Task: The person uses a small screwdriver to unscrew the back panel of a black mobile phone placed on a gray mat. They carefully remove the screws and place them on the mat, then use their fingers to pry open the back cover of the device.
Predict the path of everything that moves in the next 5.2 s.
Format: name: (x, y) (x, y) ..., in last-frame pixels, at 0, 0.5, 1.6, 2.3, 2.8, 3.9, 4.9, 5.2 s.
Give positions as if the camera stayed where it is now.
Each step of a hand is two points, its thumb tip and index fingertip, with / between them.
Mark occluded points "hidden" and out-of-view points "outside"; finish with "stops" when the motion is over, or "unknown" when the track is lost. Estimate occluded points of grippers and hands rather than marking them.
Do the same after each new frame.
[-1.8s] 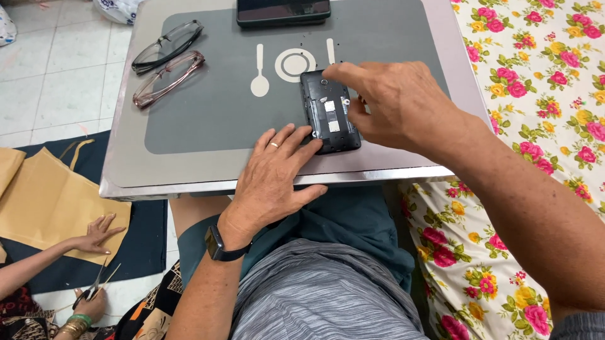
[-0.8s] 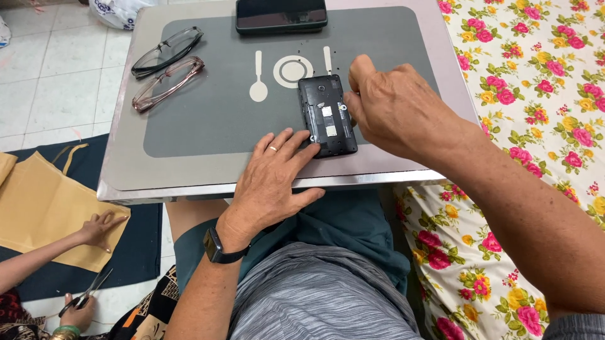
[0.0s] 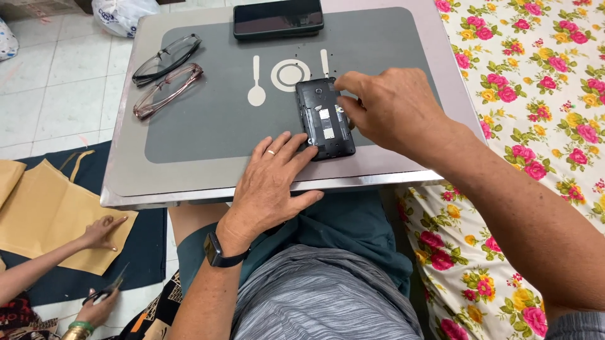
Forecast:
left hand: (319, 194)/(314, 150) (320, 194)/(315, 150) (320, 196)/(316, 150) (321, 196)/(316, 151) (321, 197)/(317, 151) (335, 216)/(323, 149) (324, 204)/(321, 152) (322, 203)/(321, 151)
right hand: (342, 97)/(341, 87) (356, 107)/(324, 93) (354, 109)/(324, 96) (344, 100)/(339, 93) (351, 106)/(324, 95) (349, 104)/(335, 96) (351, 103)/(327, 92) (352, 99)/(328, 85)

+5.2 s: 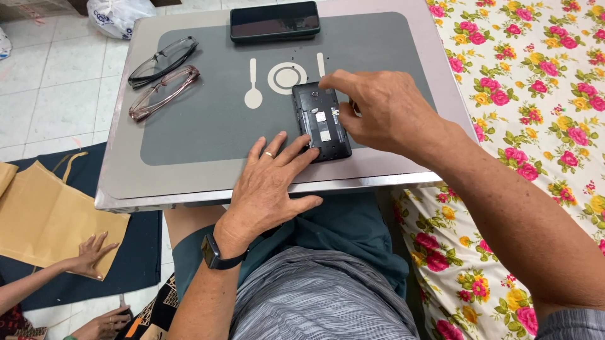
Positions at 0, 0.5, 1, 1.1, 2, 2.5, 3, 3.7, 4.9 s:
right hand: (348, 102)/(325, 88) (344, 100)/(332, 97) (345, 101)/(330, 96) (345, 106)/(323, 95) (337, 107)/(322, 96) (346, 109)/(321, 95) (352, 124)/(311, 83) (347, 103)/(334, 98) (347, 108)/(336, 105)

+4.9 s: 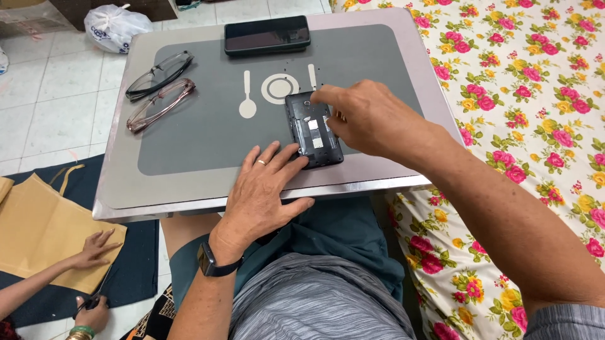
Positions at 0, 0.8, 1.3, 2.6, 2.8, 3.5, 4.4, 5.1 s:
left hand: (312, 202)/(307, 162) (311, 203)/(307, 162) (312, 203)/(308, 163) (313, 201)/(308, 161) (313, 202)/(307, 162) (311, 201)/(308, 162) (330, 195)/(318, 154) (348, 167)/(344, 149)
right hand: (336, 116)/(326, 114) (335, 112)/(340, 113) (336, 116)/(325, 108) (336, 127)/(308, 115) (334, 116)/(321, 104) (340, 116)/(322, 108) (330, 115)/(310, 95) (336, 111)/(323, 96)

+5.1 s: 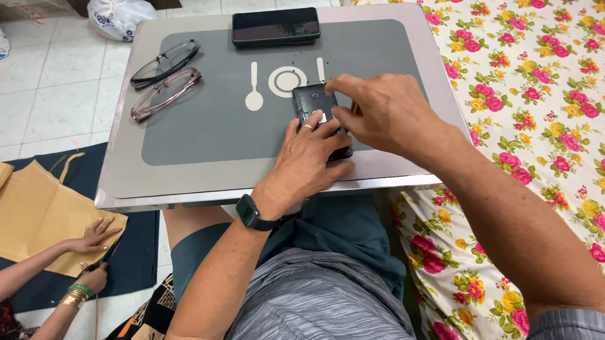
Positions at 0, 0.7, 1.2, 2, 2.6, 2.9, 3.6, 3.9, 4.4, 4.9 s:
small screwdriver: (354, 109) (352, 112) (348, 111) (342, 110) (348, 113) (342, 126) (343, 117) stops
left hand: (354, 164)/(351, 146) (346, 164)/(348, 157) (319, 166)/(312, 130) (315, 173)/(306, 141) (332, 188)/(307, 137) (329, 188)/(306, 132) (329, 185)/(303, 133) unknown
right hand: (346, 106)/(333, 90) (337, 114)/(337, 93) (343, 114)/(324, 99) (341, 111)/(321, 102) (340, 108)/(319, 96) (341, 102)/(325, 95) (342, 111)/(314, 94) (343, 110)/(319, 97) (344, 119)/(328, 114) (340, 113)/(322, 96)

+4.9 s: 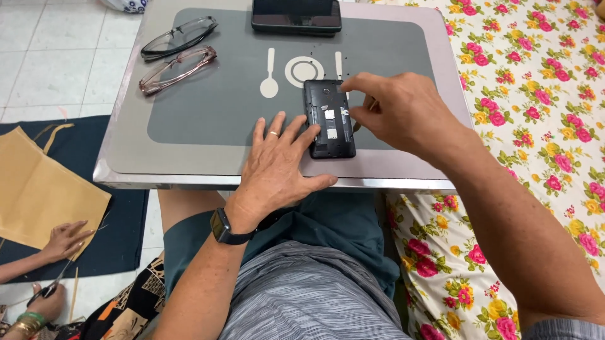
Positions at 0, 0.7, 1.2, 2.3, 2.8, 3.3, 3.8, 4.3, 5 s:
left hand: (338, 181)/(316, 129) (337, 183)/(316, 129) (338, 181)/(316, 128) (211, 256)/(212, 242) unknown
right hand: (361, 110)/(345, 91) (359, 101)/(351, 87) (365, 112)/(358, 106) (348, 97)/(326, 82) (351, 104)/(328, 87) (352, 106)/(330, 89) (351, 104)/(336, 89) (350, 100)/(344, 92) (359, 105)/(336, 99)

